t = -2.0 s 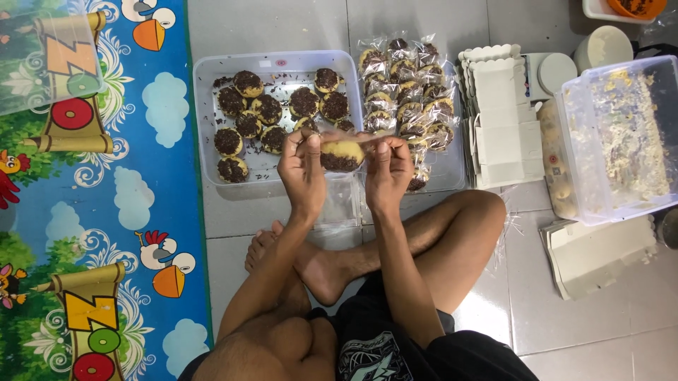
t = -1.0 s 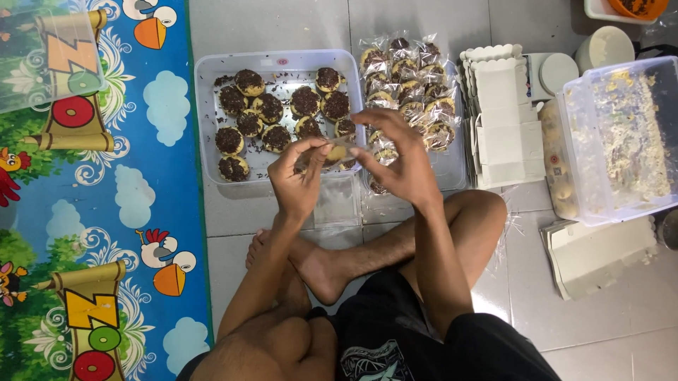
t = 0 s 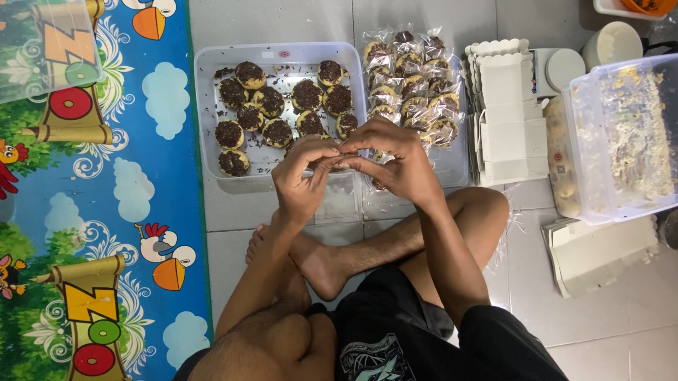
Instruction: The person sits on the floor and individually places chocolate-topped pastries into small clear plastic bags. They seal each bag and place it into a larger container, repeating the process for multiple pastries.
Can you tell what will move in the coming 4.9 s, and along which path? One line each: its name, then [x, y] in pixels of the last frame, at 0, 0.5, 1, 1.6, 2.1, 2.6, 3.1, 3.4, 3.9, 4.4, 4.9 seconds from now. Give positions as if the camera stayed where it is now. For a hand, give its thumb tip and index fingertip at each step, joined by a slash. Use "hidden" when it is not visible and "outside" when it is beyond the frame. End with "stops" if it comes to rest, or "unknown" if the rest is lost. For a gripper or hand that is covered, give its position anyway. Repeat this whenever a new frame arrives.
chocolate-topped pastry in clear bag: [341, 162] [344, 166] [334, 154] [315, 159] [311, 163] [327, 161] [331, 165] [337, 161] [338, 173] [334, 201] [334, 201]
thin clear adhesive backing strip: hidden hidden [413, 155] [540, 232] [521, 239] hidden hidden hidden hidden hidden hidden
left hand: [337, 150]/[338, 150] [342, 157]/[341, 157] [311, 152]/[311, 151] [298, 150]/[294, 148] [294, 151]/[291, 151] [312, 146]/[311, 146] [305, 145]/[305, 143] [313, 153]/[312, 132] [326, 155]/[332, 151] [321, 180]/[326, 180] [317, 187]/[322, 187]
right hand: [343, 162]/[342, 154] [351, 166]/[350, 166] [442, 151]/[434, 152] [532, 239]/[535, 237] [531, 232]/[531, 225] [446, 210]/[449, 163] [355, 147]/[351, 140] [367, 146]/[363, 137] [363, 156]/[363, 148] [358, 190]/[361, 186] [348, 195]/[351, 187]

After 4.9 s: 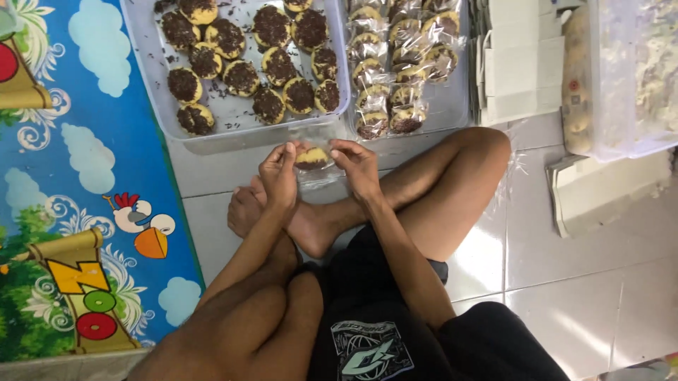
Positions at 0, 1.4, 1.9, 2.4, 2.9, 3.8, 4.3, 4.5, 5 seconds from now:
left hand: [291, 143]/[298, 143] [289, 143]/[295, 141] [295, 151]/[295, 151] [299, 157]/[298, 158] [296, 160]/[295, 164] [294, 164]/[293, 165] [299, 166]/[292, 157] [303, 162]/[293, 154] [289, 142]/[295, 139]
right hand: [328, 150]/[331, 140] [325, 149]/[322, 141] [327, 150]/[330, 145] [333, 152]/[333, 153] [337, 153]/[336, 156] [332, 154]/[338, 157] [335, 153]/[338, 148] [338, 153]/[337, 148] [336, 151]/[334, 139]

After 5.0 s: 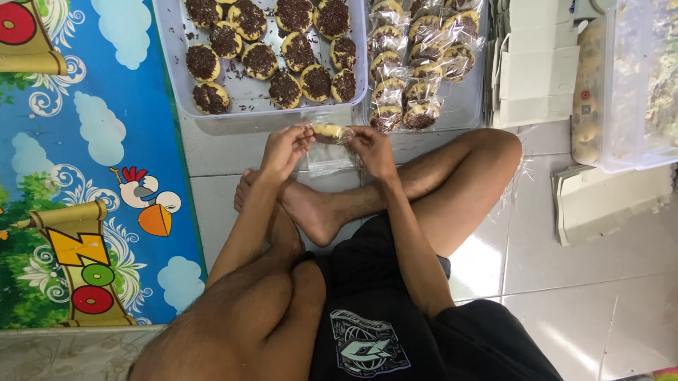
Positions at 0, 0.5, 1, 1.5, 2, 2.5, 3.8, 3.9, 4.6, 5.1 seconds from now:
chocolate-topped pastry in clear bag: [328, 132] [335, 133] [395, 96] [490, 74] [458, 82] [462, 84] stops
stack of clear plastic bags: [328, 151] [328, 151] [328, 151] [328, 151] [328, 151] [328, 151] [328, 151] [328, 151] [311, 153] [297, 102]
left hand: [303, 128]/[308, 126] [313, 126]/[311, 124] [370, 111]/[367, 104] [336, 149]/[326, 122] [326, 154]/[318, 126] [331, 160]/[340, 146] [338, 170]/[341, 167] [338, 171]/[341, 168] [256, 134]/[310, 98] [242, 71]/[292, 33]
right hand: [348, 141]/[347, 129] [358, 130]/[357, 126] [404, 120]/[401, 97] [468, 69]/[490, 65] [442, 90]/[486, 70] [442, 97]/[486, 73] [345, 186]/[341, 152] [343, 174]/[334, 160] [333, 201]/[327, 200] [347, 169]/[328, 143]

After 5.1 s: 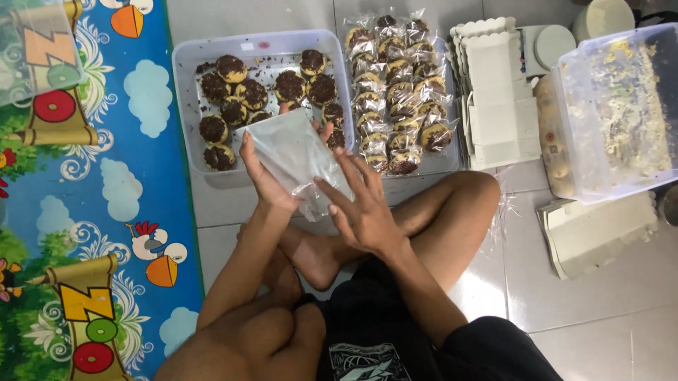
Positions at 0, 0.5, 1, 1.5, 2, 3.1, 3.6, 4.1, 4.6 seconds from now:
stack of clear plastic bags: [291, 157] [291, 160] [293, 158] [323, 189] [313, 176] [301, 167] [310, 162] [316, 175] [313, 185]
left hand: [245, 135]/[285, 104] [257, 138]/[292, 115] [251, 137]/[287, 117] [301, 179]/[336, 176] [277, 161]/[335, 158] [272, 151]/[315, 144] [291, 151]/[328, 151] [299, 153]/[329, 159] [295, 162]/[325, 165]
right hand: [332, 208]/[316, 188] [314, 210]/[301, 186] [312, 194]/[310, 192] [337, 215]/[338, 214] [330, 207]/[335, 205] [315, 208]/[317, 191] [330, 189]/[335, 189] [324, 219]/[347, 209] [349, 201]/[359, 197]

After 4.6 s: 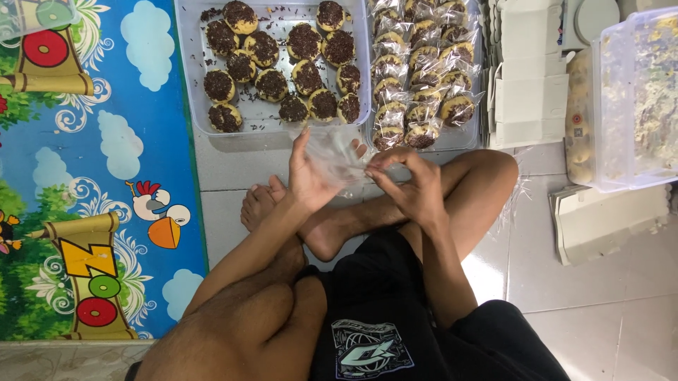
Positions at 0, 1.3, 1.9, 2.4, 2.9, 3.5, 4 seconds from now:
stack of clear plastic bags: [326, 153] [343, 186] stops
single clear plastic bag: [347, 161] [371, 147] [364, 149] [354, 157] [354, 163] [358, 171] [359, 177]
left hand: [310, 127]/[341, 132] [368, 152]/[370, 135] [352, 147]/[354, 135] [347, 152]/[341, 140] [349, 156]/[347, 149] [358, 161]/[361, 156] [359, 175]/[365, 163]
right hand: [367, 173]/[379, 170] [384, 147]/[390, 120] [386, 148]/[383, 138] [372, 156]/[366, 149] [371, 163]/[358, 154] [367, 186]/[355, 175] [360, 203]/[344, 172]

